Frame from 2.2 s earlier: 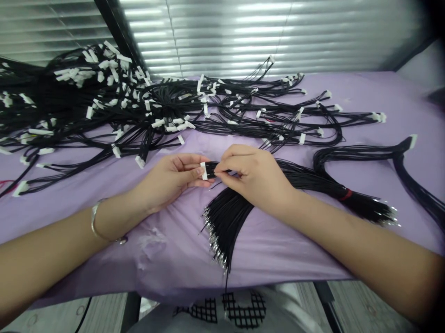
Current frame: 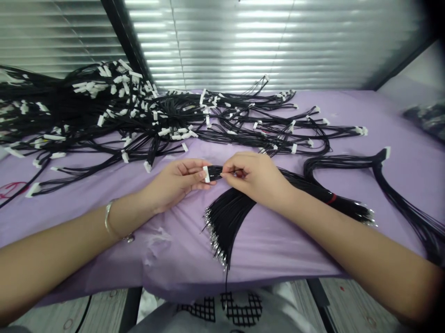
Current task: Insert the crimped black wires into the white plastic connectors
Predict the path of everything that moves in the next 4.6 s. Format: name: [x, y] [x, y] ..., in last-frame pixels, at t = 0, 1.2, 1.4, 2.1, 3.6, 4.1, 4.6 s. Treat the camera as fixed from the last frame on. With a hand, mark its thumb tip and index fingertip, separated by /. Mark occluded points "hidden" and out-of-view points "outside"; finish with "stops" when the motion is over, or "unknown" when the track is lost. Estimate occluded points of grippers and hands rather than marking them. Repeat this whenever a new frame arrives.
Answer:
black wire harness with white connectors: [218, 172] [274, 156] [257, 160] outside outside stops
black wire harness with white connectors: hidden hidden hidden hidden hidden [325, 85] [277, 135]
left hand: [212, 175]/[215, 168] [214, 202]/[221, 158] [221, 235]/[238, 196] [230, 263]/[255, 232] [221, 243]/[225, 243] [209, 182]/[214, 198] [210, 182]/[216, 196]
right hand: [227, 175]/[223, 177] [271, 148]/[258, 140] [267, 142]/[259, 143] outside unknown

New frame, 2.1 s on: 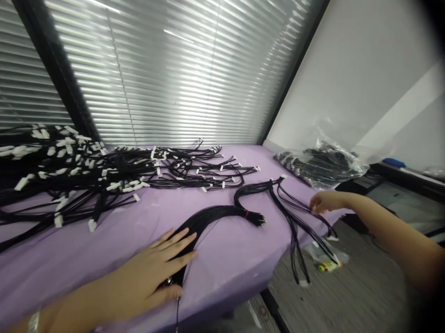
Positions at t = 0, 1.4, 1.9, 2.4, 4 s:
black wire harness with white connectors: [306, 209] [285, 225] stops
black wire harness with white connectors: hidden hidden [228, 152] [212, 179] [237, 141]
left hand: [184, 290]/[202, 254] [175, 270]/[179, 273] [163, 223]/[168, 236] [164, 223]/[170, 235] [159, 215]/[170, 234]

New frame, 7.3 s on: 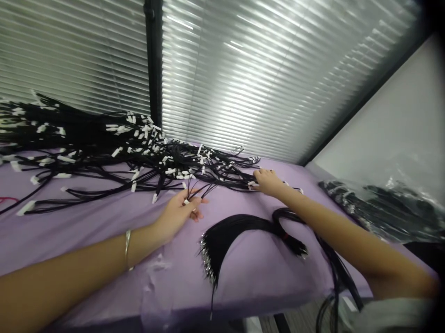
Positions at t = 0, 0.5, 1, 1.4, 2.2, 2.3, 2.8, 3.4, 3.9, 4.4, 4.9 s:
black wire harness with white connectors: [209, 188] [223, 193] [232, 207] [237, 209] [241, 203] [239, 201] stops
left hand: [203, 196]/[201, 192] [212, 208]/[209, 207] [201, 201]/[201, 201] [210, 210]/[210, 207] [212, 216]/[215, 212] [212, 216]/[215, 212] [212, 216]/[213, 211] [212, 217]/[215, 214] [213, 217]/[214, 213] [214, 219]/[215, 216] [213, 220]/[216, 217]
right hand: [251, 184]/[252, 173] [243, 176]/[237, 178] [229, 242]/[225, 244] [220, 240]/[219, 245] [220, 221]/[219, 225] [225, 218]/[226, 223] [225, 220]/[227, 225] stops

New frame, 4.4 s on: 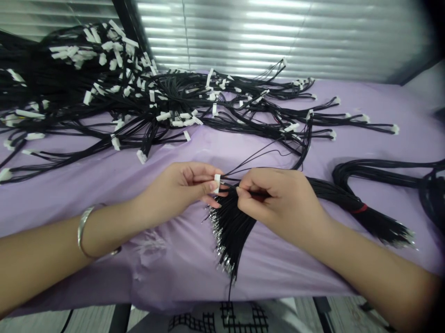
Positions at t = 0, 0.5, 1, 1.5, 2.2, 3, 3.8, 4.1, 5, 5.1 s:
black wire harness with white connectors: [270, 155] [268, 157] [266, 158] [266, 158] [271, 162] [266, 170] [265, 161] stops
left hand: [227, 187]/[228, 182] [224, 188]/[229, 185] [224, 188]/[229, 184] [224, 188]/[231, 185] [226, 189]/[234, 186] [218, 174]/[223, 169] [222, 181]/[224, 178] stops
right hand: [245, 193]/[247, 202] [246, 193]/[248, 203] [245, 194]/[247, 203] [243, 191]/[243, 201] [231, 187]/[229, 194] [233, 218]/[235, 222] [237, 196]/[237, 201] [240, 190]/[241, 197] stops

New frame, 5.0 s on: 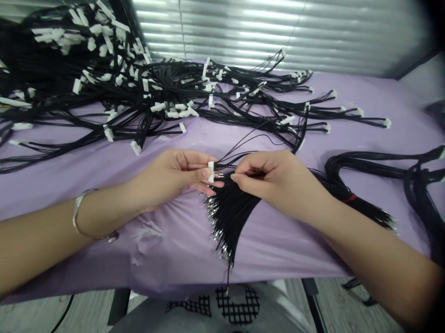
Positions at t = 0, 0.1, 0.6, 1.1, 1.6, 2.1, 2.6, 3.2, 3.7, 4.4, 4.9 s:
right hand: [238, 180]/[239, 187] [238, 179]/[239, 187] [237, 178]/[239, 186] [232, 179]/[232, 186] [226, 178]/[234, 192] [241, 178]/[237, 173] [229, 173]/[227, 181] [226, 175]/[226, 183] [230, 194]/[227, 199] [230, 195]/[228, 197] [233, 180]/[230, 183]

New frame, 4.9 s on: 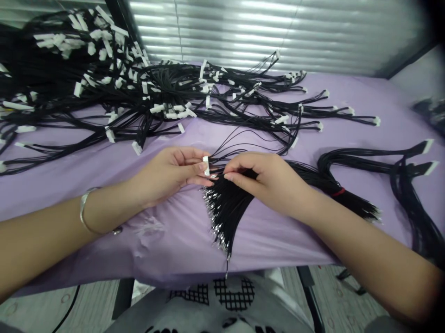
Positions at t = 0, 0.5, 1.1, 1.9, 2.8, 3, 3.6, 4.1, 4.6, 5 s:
black wire harness with white connectors: [254, 150] [254, 147] [255, 147] [253, 152] [279, 150] [276, 149] stops
left hand: [212, 168]/[214, 162] [215, 169]/[216, 164] [215, 171]/[218, 164] [218, 172]/[219, 168] [216, 165]/[219, 162] [211, 163]/[213, 155] [211, 165]/[210, 154] [211, 165]/[211, 156] [213, 166]/[214, 159] [214, 171]/[214, 161]
right hand: [229, 176]/[226, 179] [231, 174]/[233, 180] [228, 176]/[229, 185] [222, 176]/[227, 186] [243, 165]/[238, 163] [243, 161]/[240, 160] [229, 193]/[226, 194] [226, 187]/[226, 190] [224, 181]/[222, 185] [231, 174]/[234, 182]

